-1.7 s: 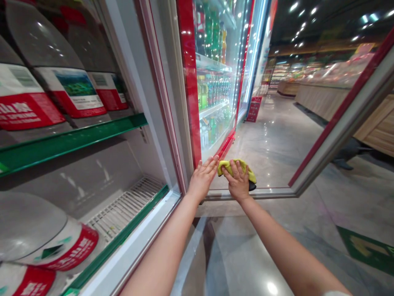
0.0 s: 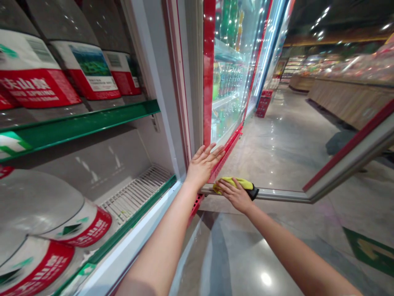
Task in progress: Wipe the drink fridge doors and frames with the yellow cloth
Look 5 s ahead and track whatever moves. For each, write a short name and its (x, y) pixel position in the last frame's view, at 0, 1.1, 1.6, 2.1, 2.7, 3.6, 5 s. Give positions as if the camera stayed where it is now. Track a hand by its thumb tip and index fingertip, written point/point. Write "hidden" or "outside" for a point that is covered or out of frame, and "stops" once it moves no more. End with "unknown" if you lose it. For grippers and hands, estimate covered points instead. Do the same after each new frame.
yellow and black cleaning cloth: (236, 186) (233, 180) (227, 184) (272, 158) (264, 161) (226, 150) (218, 99)
red-framed glass fridge door: (283, 95) (287, 89) (290, 86) (294, 78) (287, 75) (289, 82) (300, 69)
left hand: (209, 163)/(226, 153) (209, 163)/(225, 152) (210, 163)/(223, 153) (206, 162)/(223, 152) (227, 188)/(240, 176) (205, 202)/(217, 190) (215, 191)/(225, 177)
right hand: (225, 193)/(215, 190) (223, 187)/(213, 184) (217, 193)/(209, 189) (261, 165)/(253, 155) (254, 166)/(243, 158) (215, 162)/(203, 165) (205, 117)/(186, 112)

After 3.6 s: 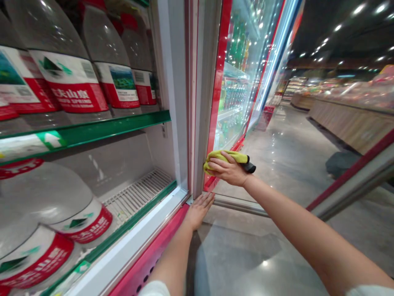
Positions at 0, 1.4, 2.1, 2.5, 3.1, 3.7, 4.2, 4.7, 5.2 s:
yellow and black cleaning cloth: (228, 160) (224, 114) (217, 177) (287, 155) (307, 166) (317, 185) (360, 174) (384, 198) (381, 193)
red-framed glass fridge door: (289, 103) (299, 92) (290, 111) (320, 88) (298, 83) (282, 80) (288, 77) (281, 82) (284, 90)
left hand: (204, 210)/(216, 199) (214, 200)/(225, 186) (204, 217)/(216, 207) (220, 191)/(233, 181) (232, 185)/(247, 173) (245, 186)/(260, 175) (248, 186)/(263, 175) (280, 202)/(307, 196) (280, 204)/(305, 195)
right hand: (216, 171)/(205, 172) (211, 129)/(195, 123) (208, 190)/(197, 188) (269, 164)/(259, 157) (292, 174)/(293, 158) (304, 191)/(321, 177) (336, 183)/(359, 161) (374, 214)/(378, 191) (372, 206)/(392, 185)

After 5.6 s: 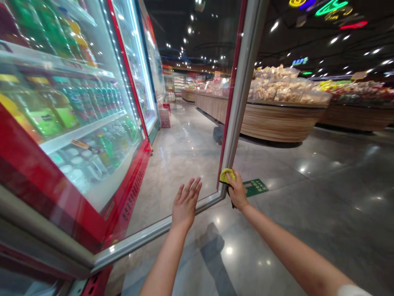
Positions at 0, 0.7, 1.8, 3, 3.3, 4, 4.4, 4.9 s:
yellow and black cleaning cloth: (228, 177) (238, 153) (290, 150) hidden hidden hidden hidden outside
red-framed glass fridge door: (142, 107) (144, 101) outside hidden hidden hidden hidden outside
left hand: (191, 198)/(202, 182) (194, 202)/(204, 187) (315, 145)/(381, 84) unknown
right hand: (232, 183)/(224, 172) (240, 163)/(234, 145) (284, 144)/(268, 132) unknown

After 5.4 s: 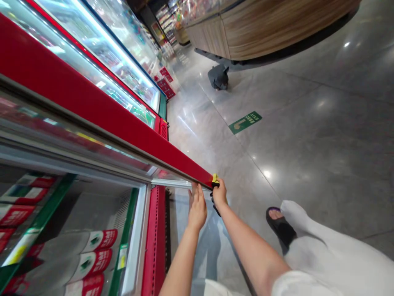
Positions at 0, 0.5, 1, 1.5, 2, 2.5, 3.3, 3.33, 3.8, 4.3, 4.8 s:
yellow and black cleaning cloth: (215, 185) (166, 171) (1, 248) outside outside outside (87, 241) (88, 239) (100, 258) (109, 256) outside
red-framed glass fridge door: (92, 132) outside hidden hidden outside outside stops
left hand: (200, 201)/(199, 185) (147, 195)/(107, 188) unknown
right hand: (215, 187)/(214, 179) (162, 180)/(143, 165) outside outside outside outside (91, 260)/(75, 282) (91, 258)/(75, 280) (104, 273)/(99, 295) (116, 270)/(107, 292) unknown

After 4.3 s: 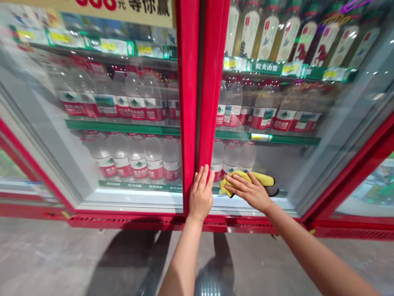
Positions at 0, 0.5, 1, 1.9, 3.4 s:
yellow and black cleaning cloth: (248, 183) (231, 87) (224, 159) (221, 210) (267, 213)
left hand: (206, 186)/(214, 170) (197, 189)/(207, 172) (194, 191)/(200, 176) (197, 232)/(205, 220) (222, 223)/(230, 216)
right hand: (235, 189)/(223, 186) (221, 101)/(206, 88) (213, 168)/(200, 163) (211, 222)/(201, 218) (257, 219)/(245, 216)

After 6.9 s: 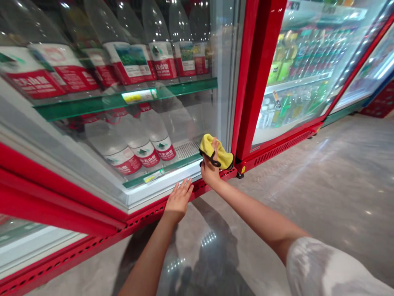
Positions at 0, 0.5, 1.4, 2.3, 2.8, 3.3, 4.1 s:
yellow and black cleaning cloth: (216, 153) (210, 164) (201, 178) (236, 150) (225, 149) (198, 164) (210, 174)
left hand: (183, 198)/(194, 187) (186, 186)/(191, 179) (193, 171)/(197, 171) (191, 179)/(193, 174) (195, 186)/(201, 183) (185, 191)/(192, 185) (182, 196)/(189, 181)
right hand: (204, 162)/(198, 149) (208, 168)/(195, 166) (207, 167)/(198, 169) (229, 155)/(236, 144) (219, 161)/(223, 148) (198, 176)/(193, 167) (213, 181)/(206, 183)

